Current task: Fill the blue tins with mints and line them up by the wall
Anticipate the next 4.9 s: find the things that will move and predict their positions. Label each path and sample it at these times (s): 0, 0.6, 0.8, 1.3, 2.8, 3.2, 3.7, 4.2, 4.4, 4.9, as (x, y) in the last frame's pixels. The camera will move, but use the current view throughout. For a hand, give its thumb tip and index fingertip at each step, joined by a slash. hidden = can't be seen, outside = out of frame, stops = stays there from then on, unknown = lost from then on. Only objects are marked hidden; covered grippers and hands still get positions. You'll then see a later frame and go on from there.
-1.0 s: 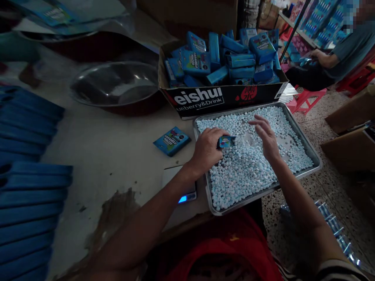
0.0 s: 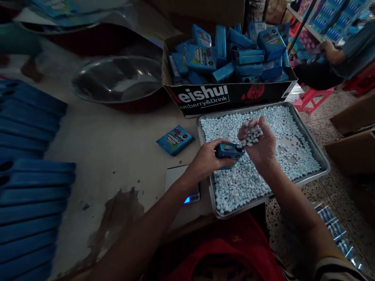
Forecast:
blue mint tin: (229, 151) (225, 145) (225, 147) (167, 177) (177, 176) (177, 176) (176, 176) (170, 181) stops
left hand: (238, 162)/(233, 146) (235, 154)/(229, 141) (235, 156)/(224, 140) (176, 185)/(166, 170) (174, 168)/(170, 159) (80, 188)/(70, 187) (85, 197)/(88, 187) (101, 193)/(106, 182) (104, 192)/(109, 182) (110, 197)/(113, 187)
right hand: (263, 108)/(252, 127) (269, 110)/(264, 132) (252, 126)/(251, 138) (251, 132)/(253, 131) (197, 169)/(204, 164) (179, 171)/(176, 180) (175, 172)/(166, 177) (171, 172)/(158, 178) (176, 166)/(167, 171) (179, 168)/(182, 176)

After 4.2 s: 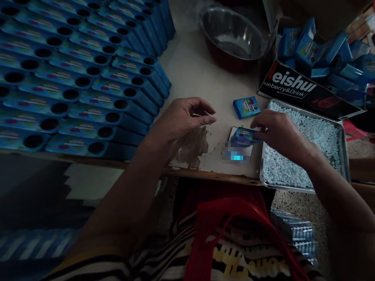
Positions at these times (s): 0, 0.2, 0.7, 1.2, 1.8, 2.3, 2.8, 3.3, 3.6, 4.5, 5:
left hand: (222, 120)/(212, 114) (223, 121)/(213, 115) (216, 126)/(210, 120) (218, 126)/(213, 121) (221, 128)/(215, 123) (210, 131)/(205, 127) (208, 128)/(203, 125) (217, 130)/(214, 126) (222, 132)/(216, 126) (227, 136)/(222, 126) (242, 149)/(252, 133)
right hand: (260, 131)/(250, 131) (265, 129)/(256, 129) (262, 132)/(257, 139) (273, 157)/(270, 146) (280, 147)/(278, 145) (263, 136)/(259, 136) (261, 136)/(254, 134) (281, 132)/(282, 128) (271, 132)/(271, 130) (270, 122)/(265, 124) (235, 110)/(248, 104)

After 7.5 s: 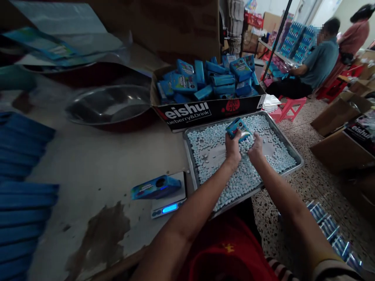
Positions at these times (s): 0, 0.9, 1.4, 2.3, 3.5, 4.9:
blue mint tin: (237, 130) (216, 141) (211, 138) (211, 149) (207, 151) (215, 151)
left hand: (237, 128)/(234, 129) (220, 147)/(215, 139) (217, 145)/(211, 135) (214, 157)/(208, 146) (212, 156)/(203, 149) (219, 156)/(211, 148)

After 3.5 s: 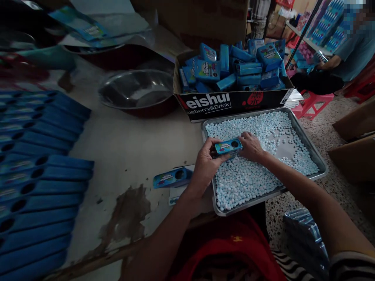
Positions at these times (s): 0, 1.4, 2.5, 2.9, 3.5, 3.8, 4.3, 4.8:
blue mint tin: (173, 179) (173, 179) (173, 179) (184, 160) (50, 150) stops
blue mint tin: (226, 148) (234, 149) (137, 142) (91, 194) (91, 211) (141, 188) (180, 185) (227, 159)
left hand: (232, 154)/(222, 145) (238, 154)/(231, 145) (143, 146)/(118, 132) (89, 199)/(77, 191) (87, 222)/(86, 209) (138, 198)/(134, 184) (176, 191)/(171, 176) (228, 166)/(223, 154)
right hand: (233, 151)/(235, 143) (257, 115)/(254, 127) (196, 183)/(194, 160) (178, 165)/(183, 155) (76, 145)/(58, 135) (167, 144)/(169, 140) (229, 180)/(228, 165) (257, 131)/(254, 137)

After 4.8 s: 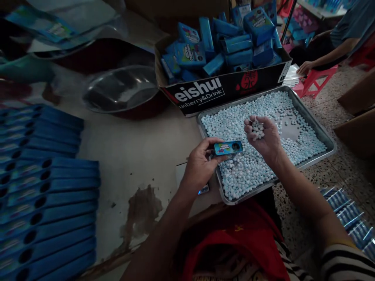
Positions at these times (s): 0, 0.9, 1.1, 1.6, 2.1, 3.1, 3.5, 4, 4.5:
blue mint tin: (227, 148) (175, 174) (178, 175) (177, 175) (177, 175) (180, 174) (206, 151) (176, 161) (176, 176)
left hand: (229, 155)/(223, 144) (176, 180)/(169, 167) (177, 183)/(171, 168) (134, 192)/(123, 186) (125, 197)/(112, 194) (183, 181)/(173, 166) (203, 156)/(215, 151) (187, 168)/(172, 157) (176, 187)/(162, 168)
right hand: (255, 114)/(253, 121) (261, 106)/(259, 123) (247, 122)/(254, 129) (249, 128)/(254, 131) (239, 138)/(244, 135) (219, 148)/(219, 147) (226, 137)/(224, 145) (223, 153)/(224, 146) (222, 145)/(224, 140)

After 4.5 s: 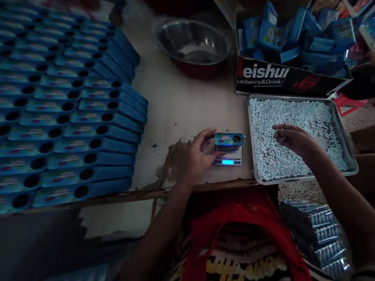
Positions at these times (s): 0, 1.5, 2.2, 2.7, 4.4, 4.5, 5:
blue mint tin: (229, 141) (226, 142) (129, 77) (129, 81) stops
pair of blue mint tins: hidden hidden hidden hidden (249, 116) (246, 116) (261, 135)
left hand: (225, 151)/(214, 131) (227, 150)/(225, 129) (144, 76)/(135, 62) (269, 48)/(278, 32) (242, 112)/(247, 101) (255, 122)/(244, 103) (250, 166)/(252, 111)
right hand: (274, 131)/(273, 128) (237, 140)/(229, 140) (278, 129)/(276, 132) (289, 41)/(303, 24) (264, 118)/(255, 110) (261, 120)/(256, 112) (273, 134)/(259, 135)

